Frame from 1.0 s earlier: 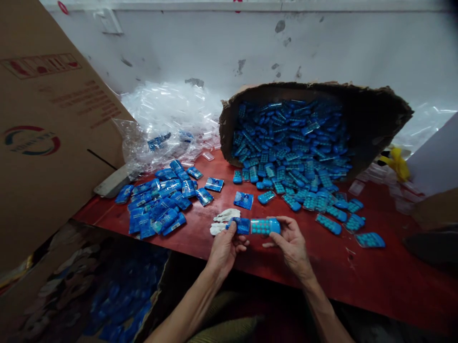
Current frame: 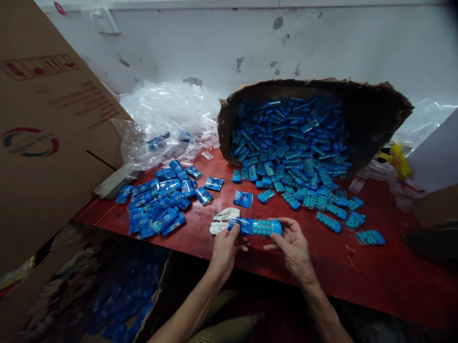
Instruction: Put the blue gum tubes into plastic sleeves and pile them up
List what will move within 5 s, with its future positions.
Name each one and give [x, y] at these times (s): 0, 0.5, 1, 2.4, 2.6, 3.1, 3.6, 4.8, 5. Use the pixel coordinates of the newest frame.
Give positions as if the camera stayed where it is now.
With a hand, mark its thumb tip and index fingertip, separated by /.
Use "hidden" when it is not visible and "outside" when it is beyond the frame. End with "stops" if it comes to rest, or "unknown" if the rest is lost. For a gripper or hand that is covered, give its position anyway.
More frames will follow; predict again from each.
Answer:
blue gum tube with green dots: [266, 228] [263, 231] [262, 231] [268, 257] [270, 253] [273, 244] [256, 246] [244, 240] [181, 202]
blue printed plastic sleeve: [243, 226] [238, 227] [238, 227] [252, 239] [250, 239] [251, 242] [244, 236] [242, 238] [180, 202]
left hand: [239, 224]/[243, 231] [242, 227]/[243, 231] [243, 229]/[244, 232] [248, 235]/[250, 239] [246, 238]/[247, 241] [248, 240]/[249, 242] [245, 237]/[244, 236] [239, 236]/[245, 234] [175, 204]/[192, 201]
right hand: [273, 233]/[279, 221] [270, 239]/[277, 227] [269, 240]/[278, 227] [261, 234]/[261, 244] [270, 231]/[264, 236] [276, 240]/[274, 232] [261, 257]/[263, 240] [260, 251]/[257, 225] [255, 235]/[251, 229]

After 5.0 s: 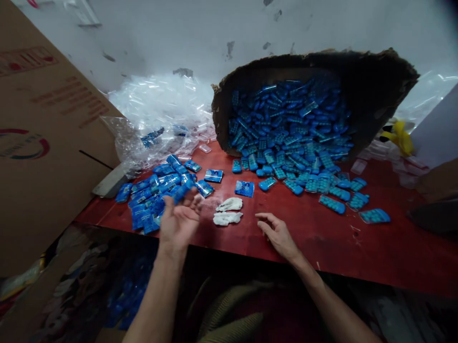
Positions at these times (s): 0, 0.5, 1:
left hand: [174, 196]/[191, 192] [228, 218]/[225, 208] [223, 221]/[222, 225]
right hand: [258, 222]/[254, 216] [237, 208]/[236, 208] [242, 200]/[240, 201]

